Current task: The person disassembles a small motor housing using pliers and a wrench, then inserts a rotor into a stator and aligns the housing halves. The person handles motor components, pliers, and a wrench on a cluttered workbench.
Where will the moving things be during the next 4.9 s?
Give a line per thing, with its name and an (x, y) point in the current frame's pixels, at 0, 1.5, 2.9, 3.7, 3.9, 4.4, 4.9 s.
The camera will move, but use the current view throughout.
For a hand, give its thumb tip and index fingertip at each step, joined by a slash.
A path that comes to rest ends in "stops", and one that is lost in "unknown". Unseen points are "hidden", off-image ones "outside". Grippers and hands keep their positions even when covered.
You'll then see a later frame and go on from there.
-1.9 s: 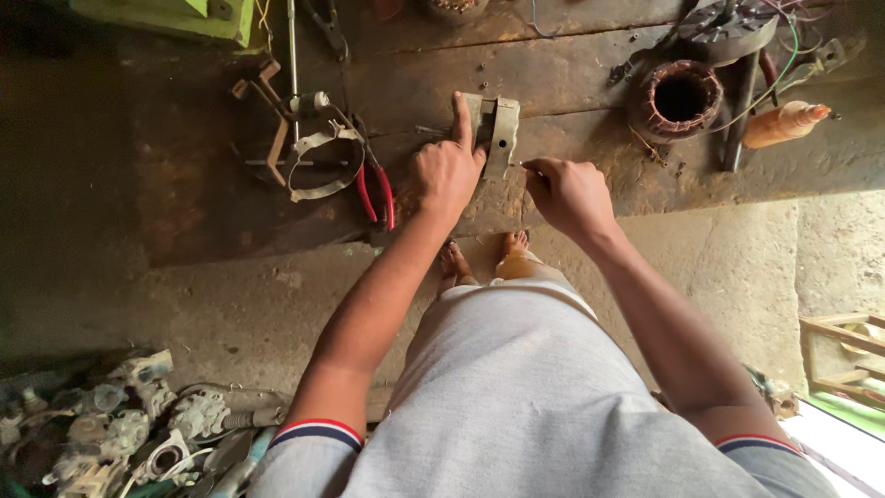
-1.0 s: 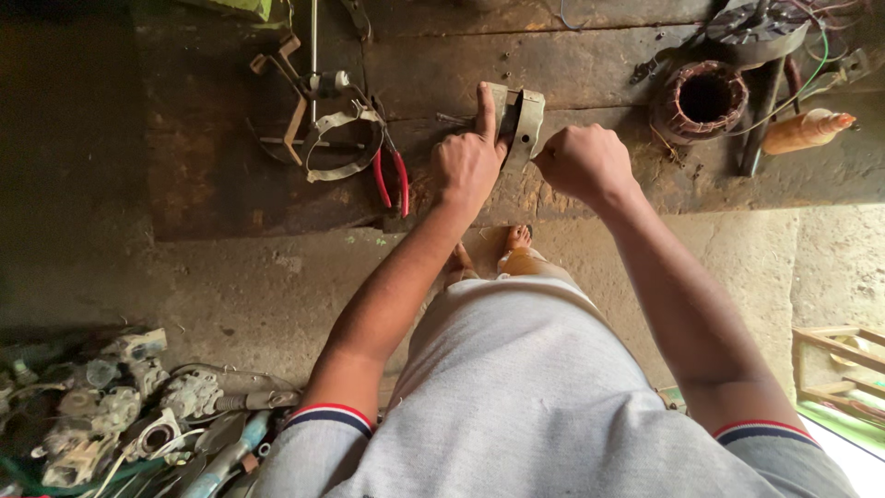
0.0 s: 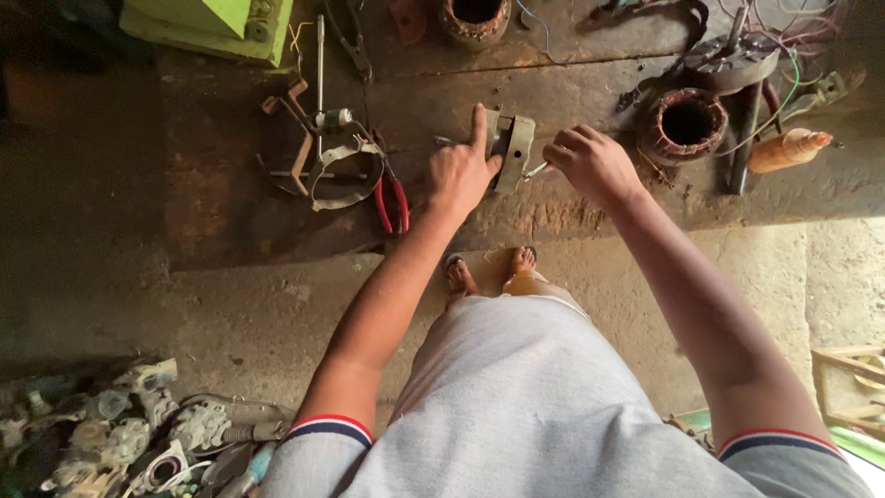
red-handled pliers: (390, 191) (414, 181) (451, 178) stops
small steel wrench: (538, 170) (533, 151) (547, 159) (534, 130) (526, 135) (526, 163) (520, 176)
left hand: (500, 162)/(471, 106) (415, 208)/(415, 208) (460, 195)/(450, 210) stops
right hand: (553, 162)/(548, 157) (530, 137)/(533, 138) (566, 170)/(561, 143) (538, 104)/(548, 109) (519, 130)/(532, 129) (529, 174)/(525, 167) (511, 212)/(509, 204)

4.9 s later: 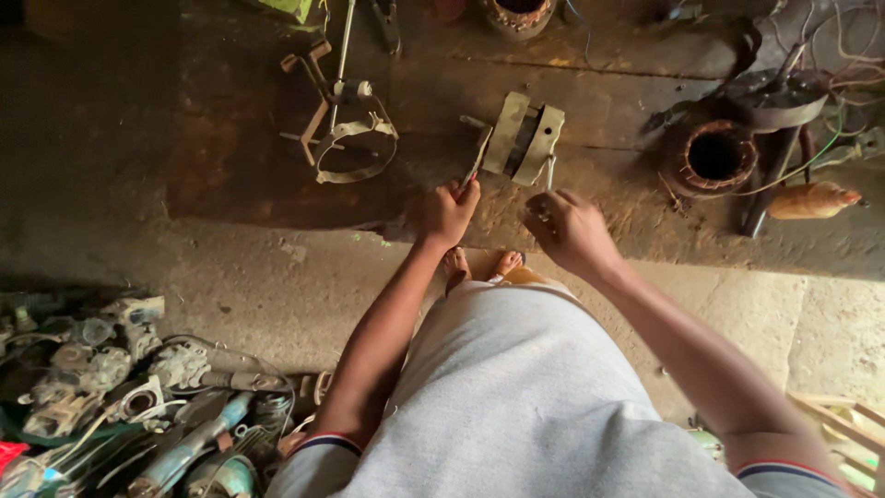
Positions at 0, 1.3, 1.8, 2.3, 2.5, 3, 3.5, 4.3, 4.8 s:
small steel wrench: (550, 177) (599, 163) (593, 192) hidden hidden hidden hidden hidden hidden
right hand: (535, 213)/(534, 203) (599, 159)/(601, 151) (593, 192)/(600, 173) (562, 145)/(564, 163) (558, 160)/(561, 157) (550, 163)/(554, 170) (550, 152)/(545, 172) (550, 163)/(555, 156) (549, 166)/(559, 158)

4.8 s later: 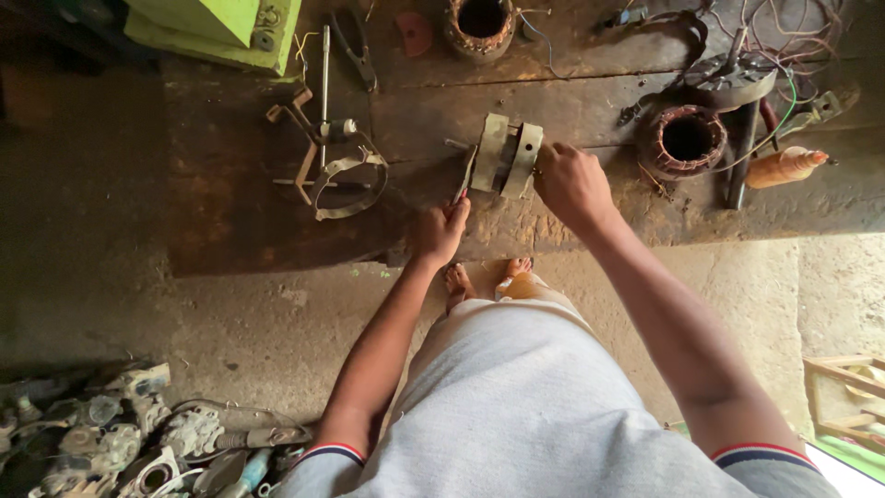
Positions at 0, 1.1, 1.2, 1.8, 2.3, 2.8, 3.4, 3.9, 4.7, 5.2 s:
small grey motor housing: (506, 156) (508, 159) (504, 161) (501, 157) (492, 160) (488, 171) (497, 163) (501, 164) (508, 159) (516, 170)
red-handled pliers: (465, 185) (470, 191) (467, 189) (439, 190) (452, 197) (450, 211) (439, 197) (441, 200) (452, 197) (458, 212)
left hand: (466, 202)/(459, 225) (467, 200)/(459, 232) (462, 202)/(454, 231) (433, 191)/(433, 206) (442, 193)/(445, 212) (452, 183)/(462, 215) (432, 201)/(433, 217) (434, 202)/(435, 218) (448, 200)/(443, 222) (458, 216)/(445, 232)
right hand: (537, 172)/(545, 164) (541, 160)/(537, 187) (533, 166)/(526, 195) (517, 183)/(522, 171) (507, 163)/(496, 170) (514, 165)/(495, 195) (521, 165)/(512, 177) (522, 166)/(515, 177) (530, 161)/(524, 171) (542, 185)/(545, 182)

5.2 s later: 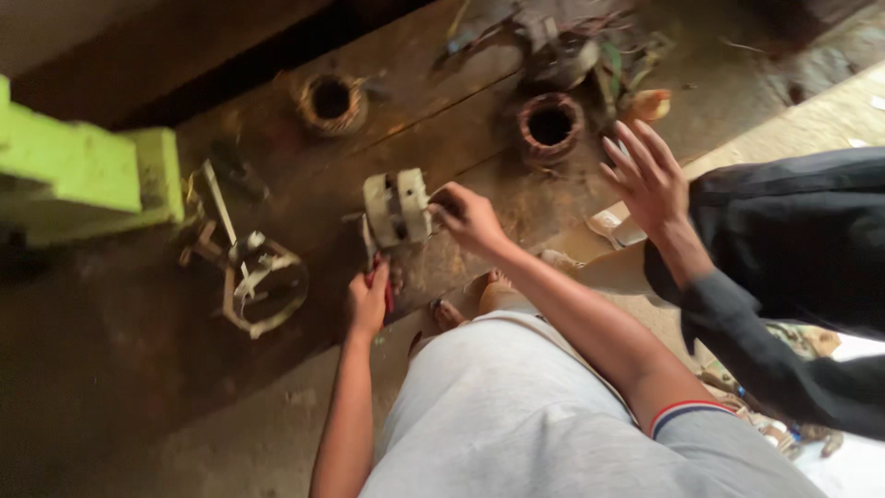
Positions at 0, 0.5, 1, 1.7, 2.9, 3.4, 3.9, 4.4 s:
small grey motor housing: (396, 208) (401, 207) (401, 207) (401, 207) (402, 199) (408, 197) (414, 189) (419, 194)
red-handled pliers: (376, 263) (355, 271) (362, 300) stops
left hand: (384, 264)/(385, 282) (367, 287)/(341, 262) (361, 221)/(354, 222) (363, 240)/(356, 242) (403, 221)/(371, 213) (407, 222)/(376, 216) (406, 219)/(373, 213) (407, 221)/(378, 220)
right hand: (430, 207)/(433, 202) (436, 204)/(438, 199) (454, 208)/(450, 199) (461, 254)/(461, 245) (437, 220)/(446, 230) (454, 225)/(446, 219) (445, 211)/(450, 211) (452, 229)/(450, 218)

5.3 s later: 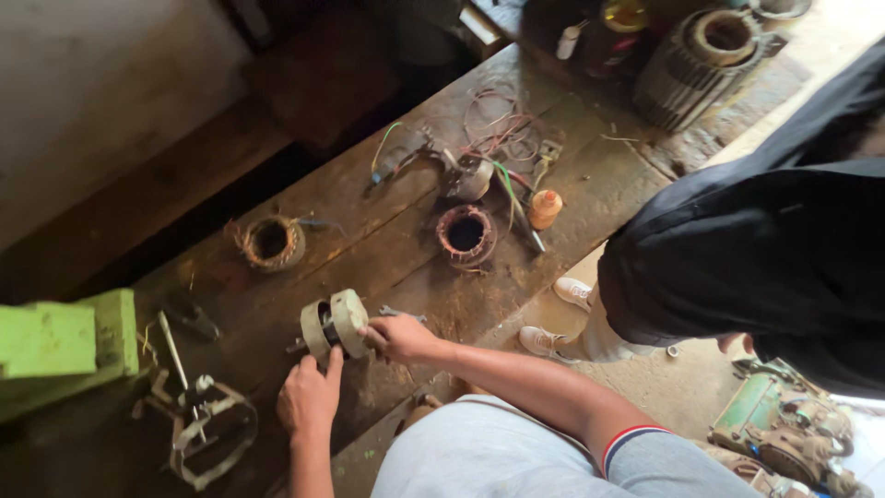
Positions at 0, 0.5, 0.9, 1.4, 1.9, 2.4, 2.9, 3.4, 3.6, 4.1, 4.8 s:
right hand: (362, 331)/(374, 342) (362, 336)/(370, 343) (363, 340)/(367, 338) (356, 339)/(360, 330) (354, 332)/(364, 332) (360, 337)/(369, 341) (358, 336)/(368, 343) (358, 339)/(365, 333) (364, 332)/(371, 345) (365, 334)/(374, 341) (371, 335)/(379, 333)

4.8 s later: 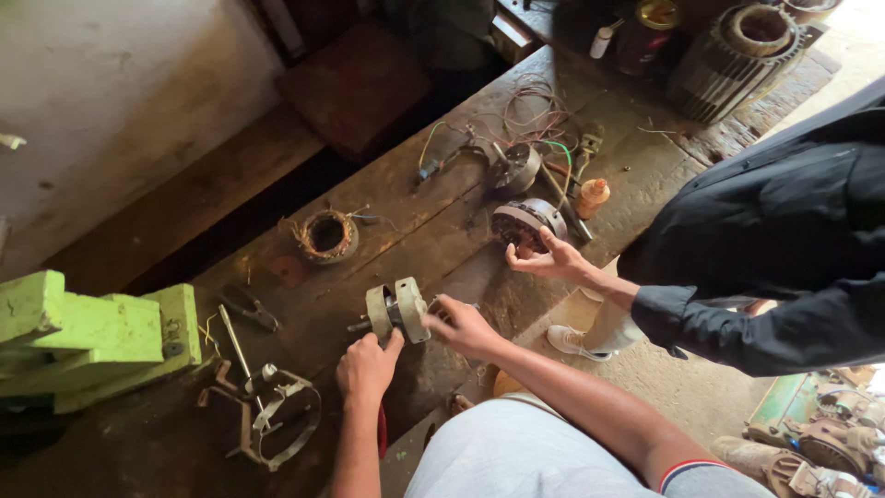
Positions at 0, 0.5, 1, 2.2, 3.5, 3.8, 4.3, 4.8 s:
small grey motor housing: (397, 313) (399, 306) (405, 306) (395, 308) (385, 316) (396, 305) (397, 299) (416, 295)
long rusty bolt: hidden hidden hidden (361, 308) (320, 348) stops
left hand: (398, 331)/(378, 350) (402, 327)/(387, 345) (406, 324)/(388, 343) (335, 311)/(343, 308) (375, 337)/(372, 337) (326, 316)/(310, 313) (366, 316)/(361, 315) (363, 294)/(357, 293)
right hand: (426, 320)/(432, 319) (432, 312)/(435, 316) (439, 305)/(445, 304) (408, 289)/(408, 282) (413, 349)/(391, 319) (424, 334)/(409, 267) (466, 303)/(448, 290) (456, 289)/(439, 268)

